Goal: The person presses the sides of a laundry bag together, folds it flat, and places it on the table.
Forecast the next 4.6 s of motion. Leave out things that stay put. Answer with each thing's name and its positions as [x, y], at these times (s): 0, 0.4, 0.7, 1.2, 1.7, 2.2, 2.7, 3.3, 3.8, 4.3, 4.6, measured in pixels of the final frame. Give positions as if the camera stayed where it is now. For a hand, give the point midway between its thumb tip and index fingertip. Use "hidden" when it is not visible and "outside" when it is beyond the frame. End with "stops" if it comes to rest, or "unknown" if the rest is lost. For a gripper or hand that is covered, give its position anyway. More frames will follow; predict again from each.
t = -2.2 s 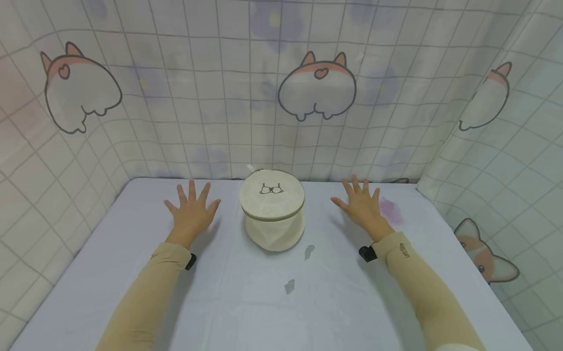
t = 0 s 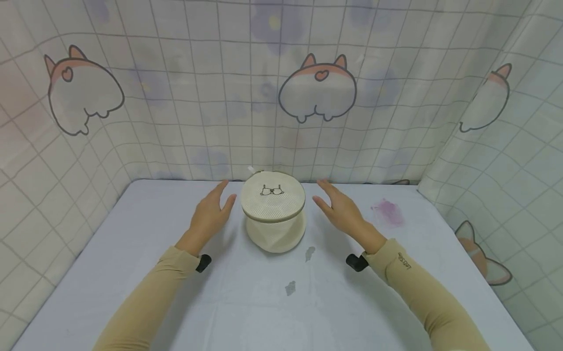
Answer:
left hand: [232, 187] [241, 188] [240, 186] [242, 186] [242, 189] [243, 189] [243, 191] [244, 194] stops
right hand: [314, 189] [307, 186] [305, 186] [301, 187] [300, 188] [302, 188] [302, 189] [302, 191] [303, 193] stops

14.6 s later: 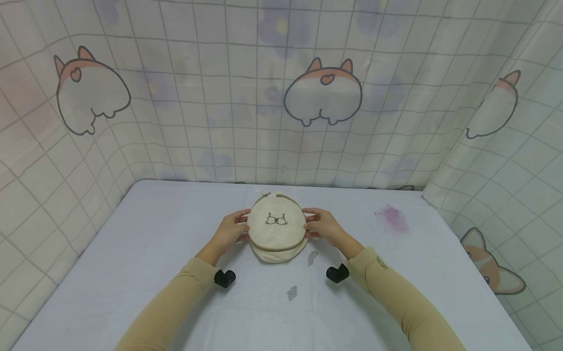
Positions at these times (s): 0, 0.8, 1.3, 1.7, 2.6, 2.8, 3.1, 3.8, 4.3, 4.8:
left hand: [250, 217] [250, 218] [250, 219] [250, 218] [251, 218] [252, 216] [254, 214] [265, 212] [265, 215] [269, 221]
right hand: [301, 216] [301, 217] [301, 218] [301, 218] [301, 214] [301, 214] [299, 213] [287, 215] [282, 219] [283, 224]

